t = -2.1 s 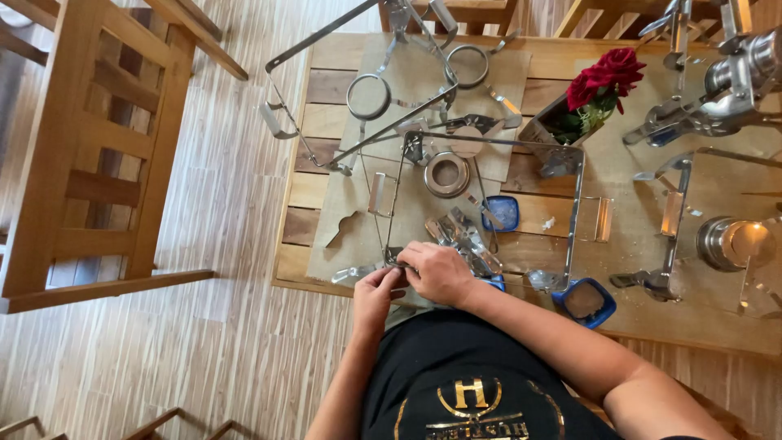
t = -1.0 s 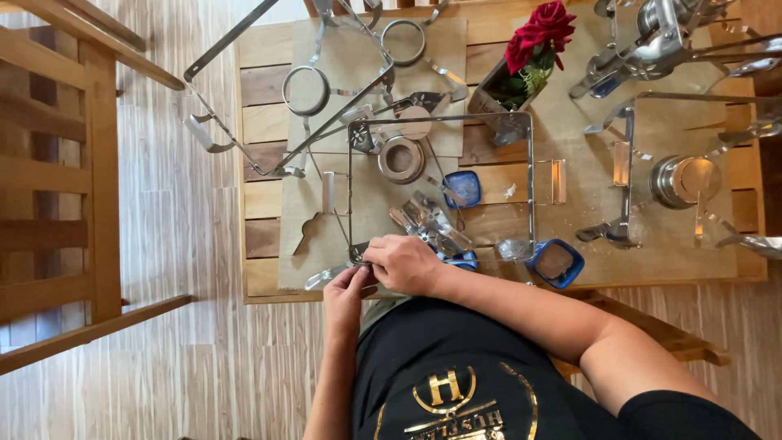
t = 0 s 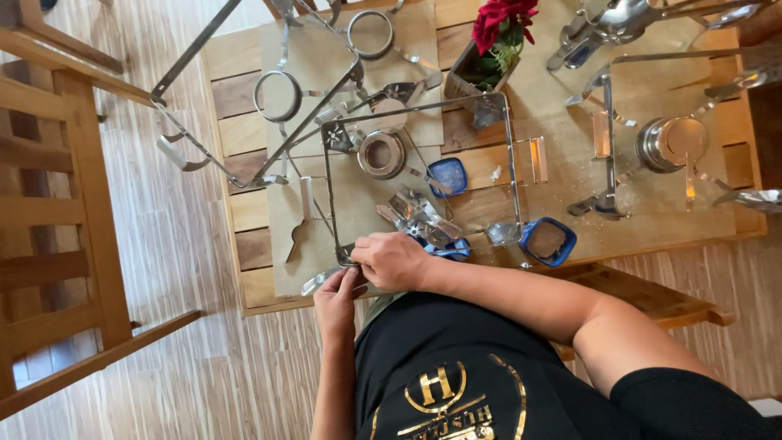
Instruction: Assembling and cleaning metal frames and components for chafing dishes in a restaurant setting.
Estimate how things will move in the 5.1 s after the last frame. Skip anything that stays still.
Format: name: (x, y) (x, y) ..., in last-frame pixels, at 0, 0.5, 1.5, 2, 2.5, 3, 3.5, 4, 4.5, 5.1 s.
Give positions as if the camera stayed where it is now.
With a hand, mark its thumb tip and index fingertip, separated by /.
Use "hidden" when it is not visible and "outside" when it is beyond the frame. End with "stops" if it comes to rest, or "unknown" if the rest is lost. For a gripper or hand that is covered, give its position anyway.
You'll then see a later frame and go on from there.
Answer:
rectangular steel chafing dish frame: (422, 175) (421, 184) (422, 185) (422, 180) (420, 181) (452, 166) (426, 172) (420, 180) stops
steel ring holder with four arms: (370, 34) (370, 34) (370, 34) (370, 34) (370, 34) (375, 22) outside (401, 136) (412, 194) (409, 181)
blue and white striped cloth: (447, 249) (449, 271) (490, 272) (488, 269) (487, 271) (480, 268) (479, 266) (481, 271) stops
left hand: (352, 270)/(356, 266) (317, 256)/(318, 253) (339, 231)/(346, 245) (344, 223)/(351, 233) (344, 213)/(326, 204) (395, 40)/(386, 29) outside (419, 191)/(416, 188) (423, 228)/(425, 224) (423, 213)/(422, 211)
right hand: (362, 265)/(363, 265) (462, 245)/(464, 240) (519, 234)/(521, 232) (510, 218)/(509, 217) (507, 217)/(503, 215) (515, 206)/(508, 205) (515, 206)/(507, 207) (512, 214)/(506, 215) (533, 223)/(528, 212) (511, 239)/(509, 237)

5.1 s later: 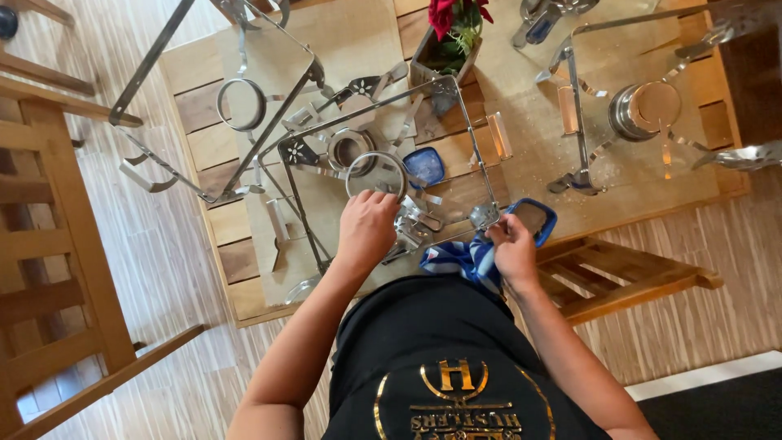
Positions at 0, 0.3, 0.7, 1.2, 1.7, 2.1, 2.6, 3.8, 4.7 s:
rectangular steel chafing dish frame: (391, 175) (392, 173) (388, 172) (388, 172) (391, 191) (398, 198) (399, 199) (394, 207) (392, 214)
steel ring holder with four arms: (376, 180) (387, 186) (392, 182) (391, 182) (388, 195) (388, 199) (383, 200) stops
left hand: (395, 210)/(394, 209) (397, 215)/(403, 212) (405, 211)/(408, 209) (404, 217)/(411, 206) (402, 224)/(407, 219) (403, 228)/(406, 220) (401, 229)/(406, 223) (403, 233)/(404, 225) (398, 234)/(400, 228)
right hand: (491, 225)/(489, 223) (479, 236)/(491, 216) (510, 209)/(506, 195) (515, 193)/(500, 189) (483, 231)/(480, 222) (484, 240)/(481, 230) (483, 242)/(479, 232) (525, 189)/(505, 174) (443, 133)/(433, 123)

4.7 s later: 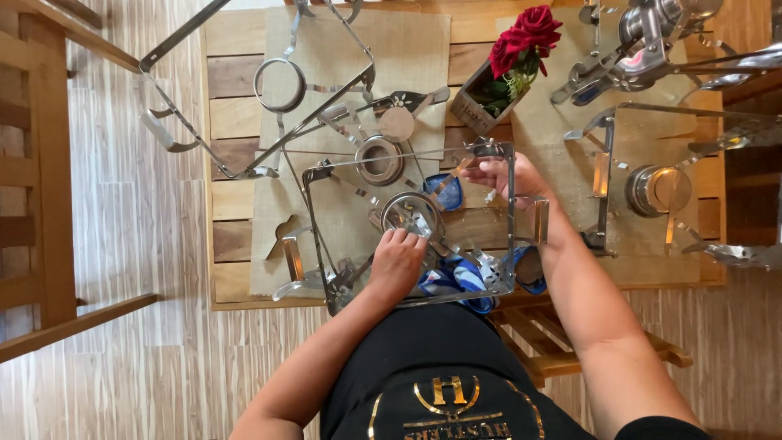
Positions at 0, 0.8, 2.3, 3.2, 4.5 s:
rectangular steel chafing dish frame: (413, 230) (418, 227) (432, 218) (417, 206) (412, 199)
left hand: (415, 251)/(418, 246) (416, 251)/(417, 247) (340, 169)/(342, 167) (361, 188)/(337, 184) (469, 255)/(467, 253)
right hand: (484, 165)/(474, 152) (472, 155)/(473, 153) (472, 162)/(473, 162) (500, 172)/(494, 162) (480, 277)/(500, 250)

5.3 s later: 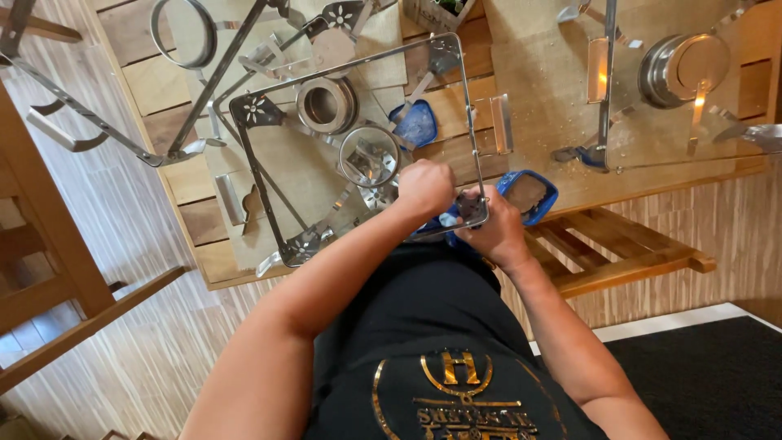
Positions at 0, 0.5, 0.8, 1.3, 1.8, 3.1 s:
rectangular steel chafing dish frame: (367, 147) (389, 147) (382, 141) (339, 174) (374, 161) (385, 144)
steel ring holder with four arms: (369, 156) (375, 156) (368, 159) (326, 188) (354, 177) (365, 177)
steel leg with flower cutout: (276, 259) (276, 259) (276, 259) (276, 259) (276, 259) (289, 246)
left hand: (448, 192)/(444, 192) (458, 196)/(455, 193) (460, 203)/(455, 198) (370, 305)/(370, 302) (367, 296)/(363, 286) (307, 235)/(279, 241)
right hand: (455, 220)/(472, 190) (459, 228)/(473, 197) (443, 240)/(455, 199) (427, 226)/(423, 215) (417, 228)/(426, 219) (454, 251)/(457, 234)

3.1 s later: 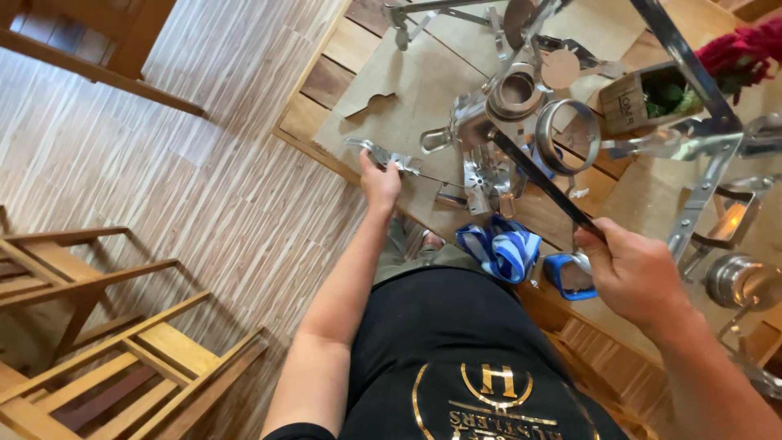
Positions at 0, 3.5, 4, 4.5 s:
rectangular steel chafing dish frame: (617, 122) hidden hidden outside
steel ring holder with four arms: (568, 134) hidden hidden outside
steel leg with flower cutout: (381, 154) (387, 112) stops
steel chafing dish stand with legs and ring: (452, 12) hidden hidden outside

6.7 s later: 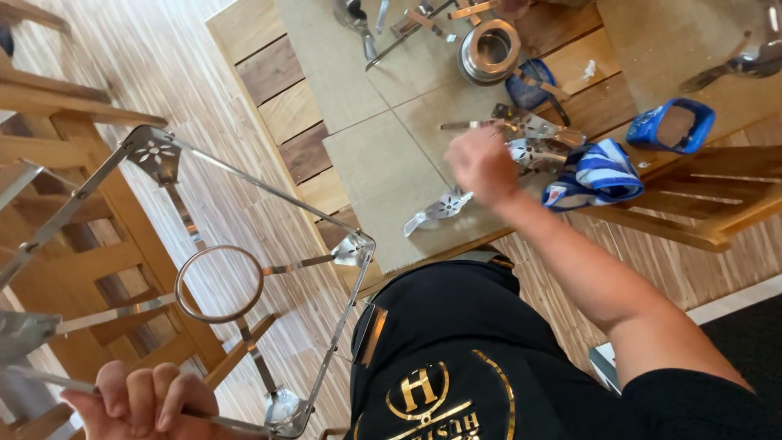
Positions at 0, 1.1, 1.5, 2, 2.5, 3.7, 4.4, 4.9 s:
rectangular steel chafing dish frame: (189, 287) (302, 196) (341, 170) (357, 171) (363, 167) (365, 165) (367, 166) (371, 163)
steel ring holder with four arms: (219, 285) (310, 202) (346, 176) (357, 175) stops
left hand: (66, 400)/(130, 418) (176, 243)/(205, 278) (240, 181)/(257, 210) (268, 178)/(296, 189) (225, 123)/(240, 116) (260, 103)/(272, 106) stops
right hand: (448, 155)/(458, 154) (480, 147)/(452, 159) (437, 168)/(429, 163) (433, 175)/(428, 163) (424, 153)/(429, 137) (286, 133)/(293, 149) (289, 133)/(294, 150) (291, 133)/(301, 151)

